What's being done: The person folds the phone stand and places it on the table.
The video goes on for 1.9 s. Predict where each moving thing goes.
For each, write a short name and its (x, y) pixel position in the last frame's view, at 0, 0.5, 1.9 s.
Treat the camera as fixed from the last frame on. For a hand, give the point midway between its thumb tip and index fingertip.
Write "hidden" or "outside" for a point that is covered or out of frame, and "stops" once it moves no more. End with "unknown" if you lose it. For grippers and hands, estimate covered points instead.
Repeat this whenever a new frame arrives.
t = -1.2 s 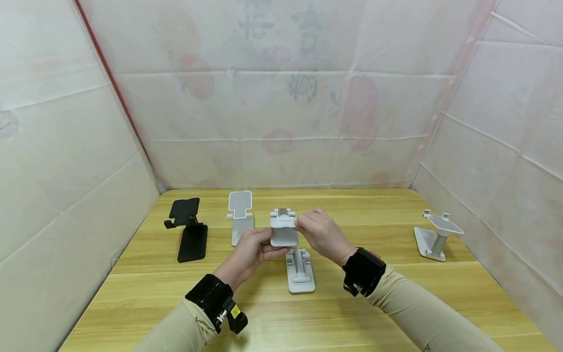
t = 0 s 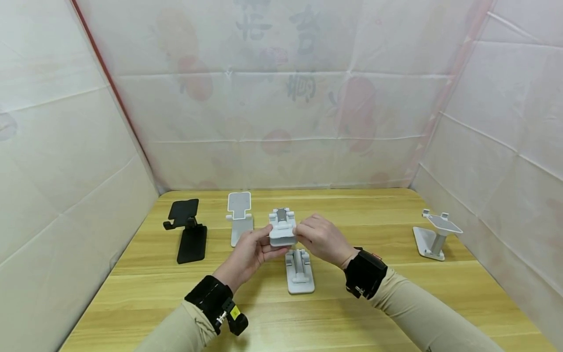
white folding phone stand: (282, 227) (283, 226) (282, 238)
left hand: (273, 229) (274, 232) (272, 247)

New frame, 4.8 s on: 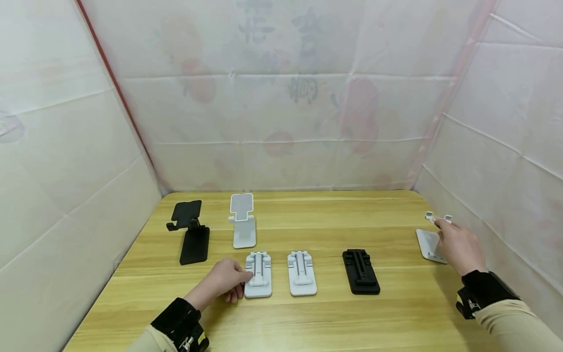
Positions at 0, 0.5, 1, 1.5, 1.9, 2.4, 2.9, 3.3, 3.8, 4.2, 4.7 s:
white folding phone stand: (434, 241) (433, 240) (432, 239) (413, 226) (379, 215) (352, 213) (330, 215) (309, 224) (304, 230) (302, 227) (305, 224)
left hand: (244, 286) (243, 275) (253, 262) (257, 260) (268, 255) (281, 254) (294, 246) (287, 231) (281, 230) (276, 231) (279, 234)
right hand: (439, 229) (437, 230) (439, 229) (422, 212) (386, 200) (357, 199) (332, 200) (313, 210) (307, 218) (310, 217) (321, 212)

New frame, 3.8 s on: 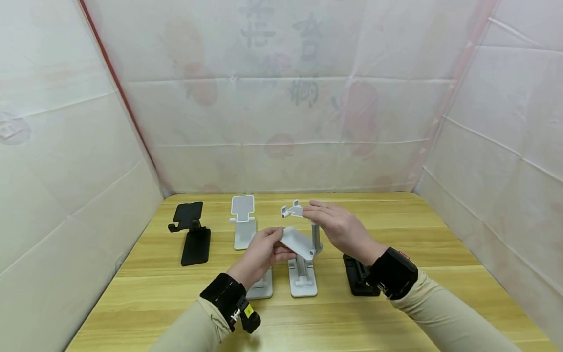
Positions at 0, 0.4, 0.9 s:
right hand: (307, 220) (310, 219) (320, 214)

